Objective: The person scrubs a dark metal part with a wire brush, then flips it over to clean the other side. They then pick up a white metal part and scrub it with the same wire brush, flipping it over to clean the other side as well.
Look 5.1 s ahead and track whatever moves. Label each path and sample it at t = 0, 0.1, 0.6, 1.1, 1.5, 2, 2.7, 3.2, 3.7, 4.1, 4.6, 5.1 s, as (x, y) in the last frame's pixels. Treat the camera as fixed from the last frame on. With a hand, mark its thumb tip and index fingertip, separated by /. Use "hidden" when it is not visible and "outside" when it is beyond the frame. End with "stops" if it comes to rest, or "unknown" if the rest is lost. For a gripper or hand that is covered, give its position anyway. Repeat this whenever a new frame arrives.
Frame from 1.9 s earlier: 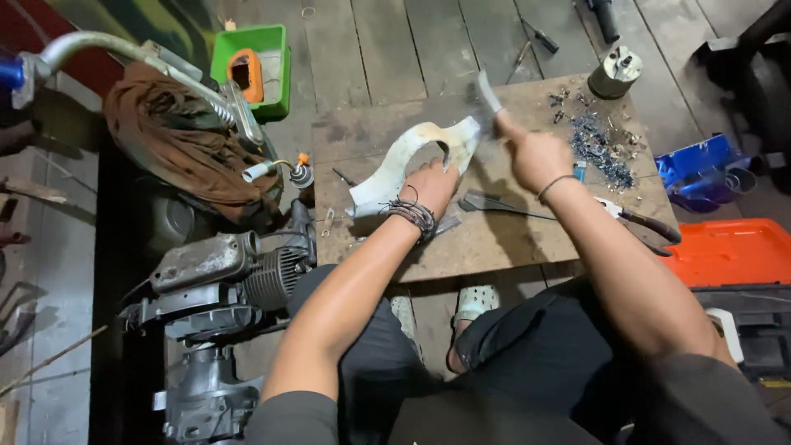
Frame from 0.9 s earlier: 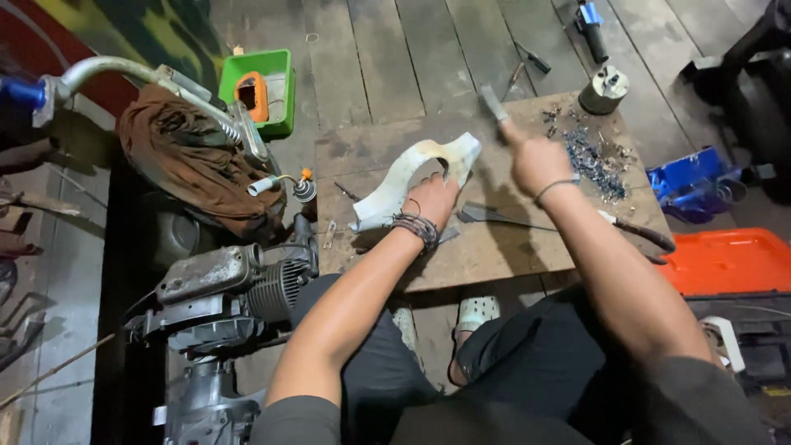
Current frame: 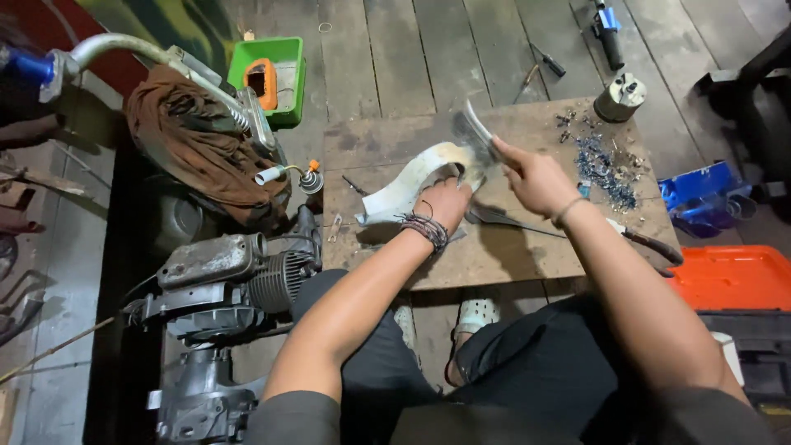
wire brush: (489, 140) (529, 123) (495, 139) (539, 122) (523, 123) (501, 139) (520, 123) (513, 118) (506, 133) (537, 123) (526, 126) (525, 128)
right hand: (505, 175)/(488, 139) (539, 160)/(521, 131) (516, 171)/(499, 141) (547, 156)/(533, 125) (532, 154)/(519, 125) (518, 172)/(502, 157) (537, 152)/(515, 125) (527, 152)/(510, 125) (507, 161)/(506, 151) (549, 153)/(534, 131) (544, 164)/(528, 130) (537, 168)/(522, 135)

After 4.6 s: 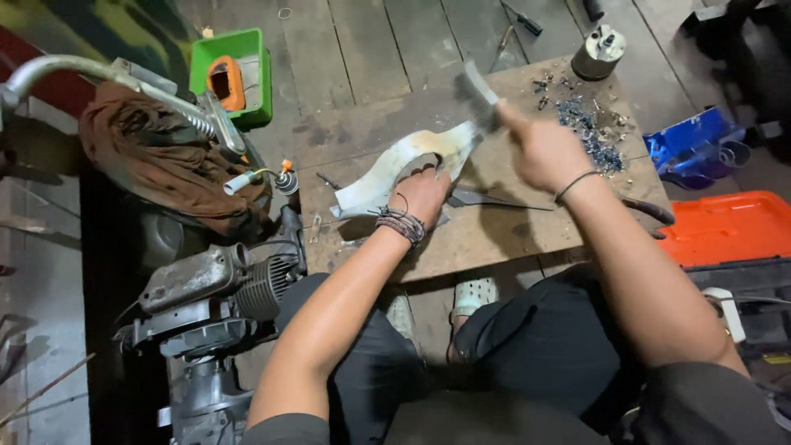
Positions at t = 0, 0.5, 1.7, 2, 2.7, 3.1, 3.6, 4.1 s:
wire brush: (494, 103) (493, 105) (482, 103) (495, 101) (458, 107) (456, 121) (494, 92) (452, 125)
right hand: (517, 141)/(498, 106) (510, 146)/(492, 113) (508, 139)/(488, 105) (518, 136)/(501, 106) (486, 148)/(463, 109) (485, 157)/(459, 120) (503, 127)/(489, 95) (470, 162)/(455, 126)

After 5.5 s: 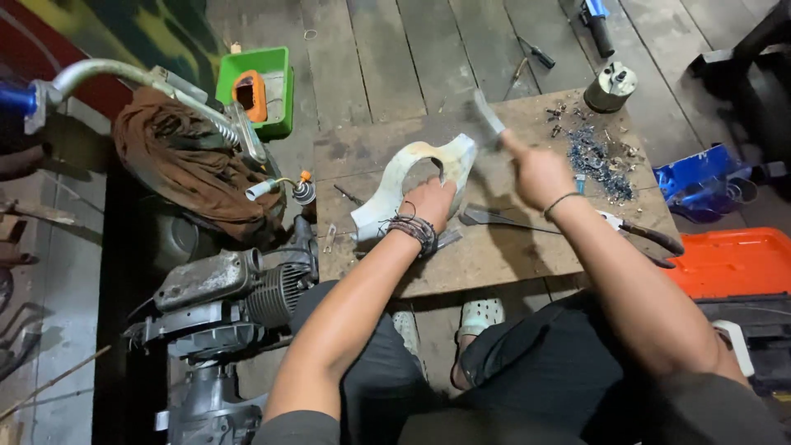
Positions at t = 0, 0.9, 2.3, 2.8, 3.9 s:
wire brush: (499, 129) (492, 132) (472, 144) (545, 82) (553, 89)
right hand: (513, 165)/(497, 135) (512, 171)/(498, 136) (495, 176)/(479, 146) (559, 112)/(550, 100) (570, 106)/(565, 105)

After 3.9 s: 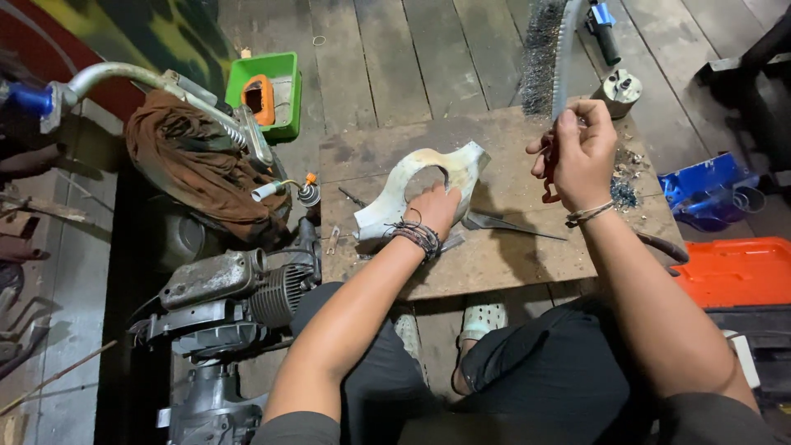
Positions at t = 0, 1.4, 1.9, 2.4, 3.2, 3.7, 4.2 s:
wire brush: (555, 93) (529, 129) (509, 114) (521, 139) (503, 119) (479, 150) (518, 129)
right hand: (572, 110)/(567, 108) (543, 163)/(521, 138) (525, 156)/(512, 115) (541, 174)/(523, 156) (521, 156)/(507, 119) (495, 175)/(482, 147) (535, 162)/(516, 129)

